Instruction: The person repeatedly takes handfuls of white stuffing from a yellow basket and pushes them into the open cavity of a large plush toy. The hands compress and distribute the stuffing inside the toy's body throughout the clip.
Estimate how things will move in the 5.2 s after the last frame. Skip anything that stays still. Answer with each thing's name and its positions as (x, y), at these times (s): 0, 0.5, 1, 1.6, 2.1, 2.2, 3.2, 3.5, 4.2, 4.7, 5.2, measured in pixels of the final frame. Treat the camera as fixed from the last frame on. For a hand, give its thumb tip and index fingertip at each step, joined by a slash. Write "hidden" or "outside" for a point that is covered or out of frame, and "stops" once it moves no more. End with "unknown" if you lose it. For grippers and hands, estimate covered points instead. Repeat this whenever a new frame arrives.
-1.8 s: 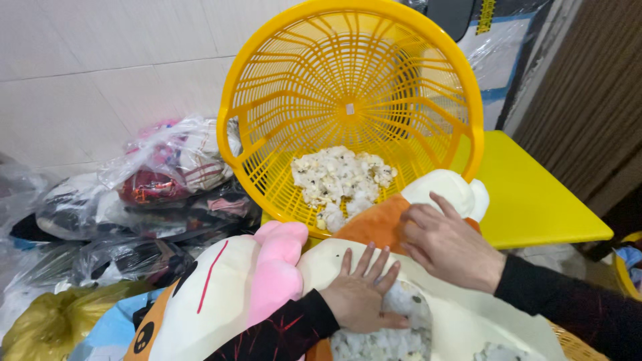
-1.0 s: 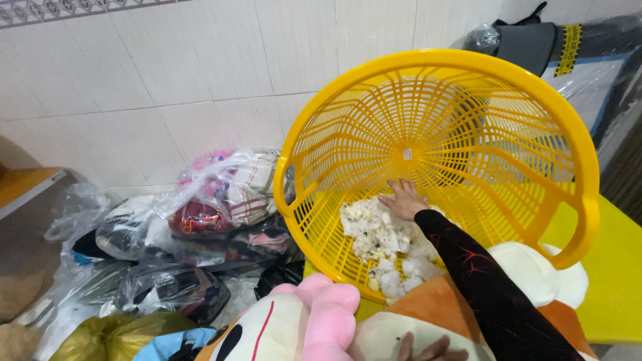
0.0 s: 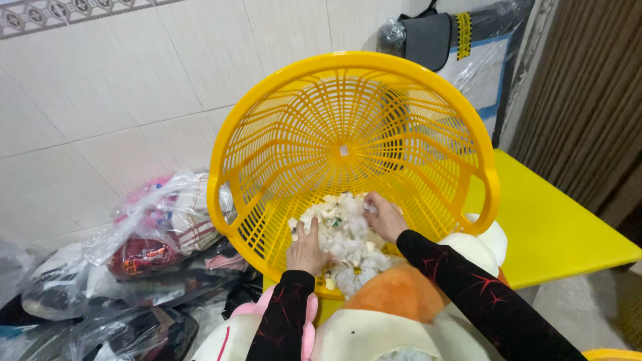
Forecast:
large orange and white plush toy: (386, 338) (386, 338) (386, 338) (386, 338) (386, 338) (386, 338) outside outside outside outside outside
handful of white stuffing: (346, 241) (356, 216) (323, 227) (385, 353) outside outside outside outside outside hidden hidden
left hand: (330, 260)/(313, 222) (354, 220)/(349, 203) (309, 201)/(324, 207) (344, 299)/(369, 296) outside outside outside outside outside outside outside
right hand: (363, 213)/(364, 202) (369, 203)/(359, 201) (404, 335)/(392, 340) outside outside outside outside outside outside outside outside

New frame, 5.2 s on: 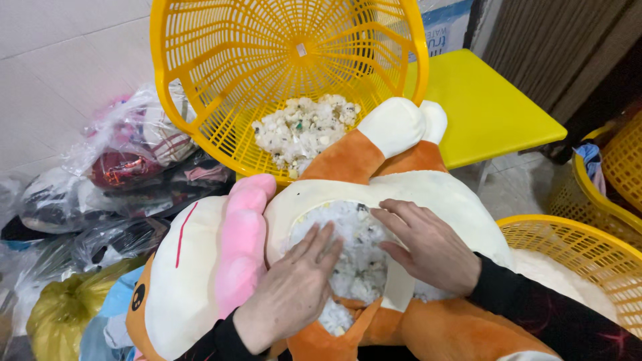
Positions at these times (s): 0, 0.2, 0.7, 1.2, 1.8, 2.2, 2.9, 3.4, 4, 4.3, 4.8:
left hand: (321, 283)/(335, 245) (349, 284)/(357, 243) (345, 256)/(333, 230) (347, 290)/(357, 249) (362, 298)/(355, 259) (350, 273)/(369, 233) (343, 270)/(351, 242) (343, 256)/(329, 220) (331, 271)/(331, 234) (329, 284)/(336, 256) (304, 203)/(303, 205)
right hand: (383, 251)/(377, 217) (387, 282)/(374, 240) (377, 267)/(407, 252) (395, 288)/(378, 236) (391, 302)/(377, 263) (400, 310)/(385, 278) (380, 269)/(366, 238) (359, 253)/(377, 235) (372, 257)/(361, 229) (365, 280)/(359, 251) (362, 268)/(353, 241)

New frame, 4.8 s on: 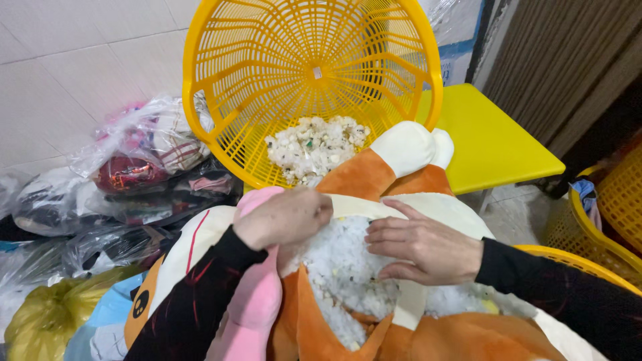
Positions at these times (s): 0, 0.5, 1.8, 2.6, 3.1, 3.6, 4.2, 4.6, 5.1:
handful of white stuffing: hidden (311, 149) (320, 128) (364, 225) (369, 274) (367, 295) hidden hidden hidden
left hand: (323, 215)/(320, 217) (290, 148)/(294, 138) (311, 129)/(312, 117) (365, 239)/(361, 214) (352, 285)/(354, 285) outside/(346, 326) (381, 357)/(362, 323) outside/(377, 304) (367, 350)/(354, 342)
right hand: (384, 280)/(374, 253) (327, 152)/(335, 140) (348, 95)/(324, 102) (368, 230)/(353, 208) (397, 299)/(371, 273) (401, 338)/(400, 315) (412, 284)/(394, 253) (409, 317)/(376, 260) (404, 328)/(392, 296)

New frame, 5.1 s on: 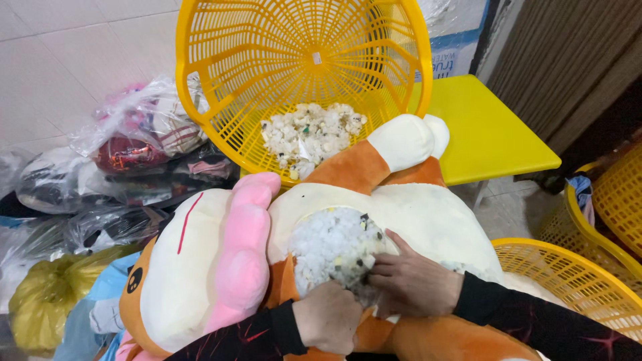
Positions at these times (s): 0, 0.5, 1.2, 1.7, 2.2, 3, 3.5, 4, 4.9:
large orange and white plush toy: (331, 257) (337, 260) (337, 260) (337, 260) (337, 260) (341, 259) (339, 260) (341, 251) (350, 259)
left hand: (348, 337)/(336, 329) (347, 294)/(329, 235) (346, 273)/(333, 234) (282, 265)/(284, 227) (314, 291)/(311, 254) (321, 257)/(309, 261) (325, 234)/(305, 181) (312, 203)/(305, 176) (320, 224)/(328, 203)
right hand: (384, 318)/(375, 287) (374, 313)/(348, 239) (363, 278)/(337, 233) (331, 273)/(306, 221) (338, 290)/(315, 244) (356, 245)/(347, 228) (343, 239)/(333, 174) (339, 180)/(321, 152) (356, 246)/(339, 225)

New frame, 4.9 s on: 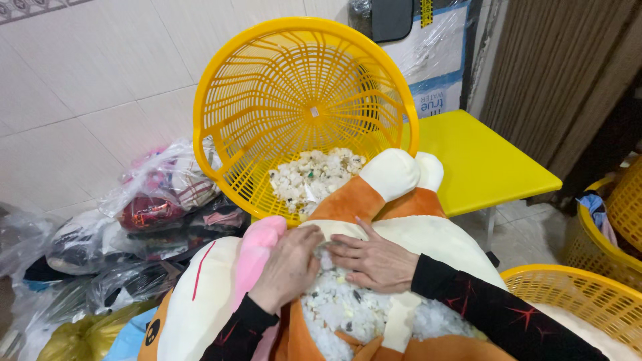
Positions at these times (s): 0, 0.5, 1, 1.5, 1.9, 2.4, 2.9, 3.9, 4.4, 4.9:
large orange and white plush toy: (341, 289) (340, 286) (335, 281) (335, 281) (335, 281) (333, 282) (332, 292) (335, 273) stops
left hand: (313, 257)/(319, 237) (329, 276)/(318, 262) (323, 283)/(321, 283) (298, 238)/(302, 232) (294, 227)/(291, 225) (307, 239)/(315, 225) (329, 287)/(325, 261) (329, 258)/(328, 260) (291, 199)/(292, 189) (295, 193)/(296, 188)
right hand: (349, 277)/(333, 258) (346, 268)/(353, 249) (346, 268)/(340, 258) (339, 286)/(329, 261) (337, 286)/(328, 262) (360, 243)/(359, 235) (363, 270)/(374, 270) (362, 292)/(365, 274) (307, 195)/(307, 188) (315, 173)/(318, 164)

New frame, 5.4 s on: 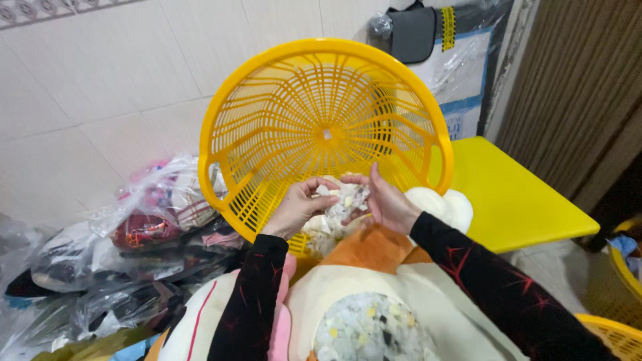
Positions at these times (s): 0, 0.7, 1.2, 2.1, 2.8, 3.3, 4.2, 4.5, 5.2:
large orange and white plush toy: (356, 311) (356, 311) (348, 321) (358, 352) (362, 349) (368, 352) (356, 345) (360, 341) (348, 295)
handful of white stuffing: (346, 202) (359, 326) hidden hidden hidden hidden hidden hidden hidden
left hand: (336, 198)/(338, 189) outside/(349, 322) (352, 330)/(335, 309) outside outside/(402, 319) (397, 352)/(402, 331) outside outside/(383, 355) (284, 213)/(282, 194)
right hand: (372, 169)/(343, 184) outside/(360, 325) (369, 327)/(397, 303) outside outside/(412, 336) outside/(422, 353) (431, 348)/(431, 338) (424, 350)/(419, 344) (326, 221)/(329, 214)

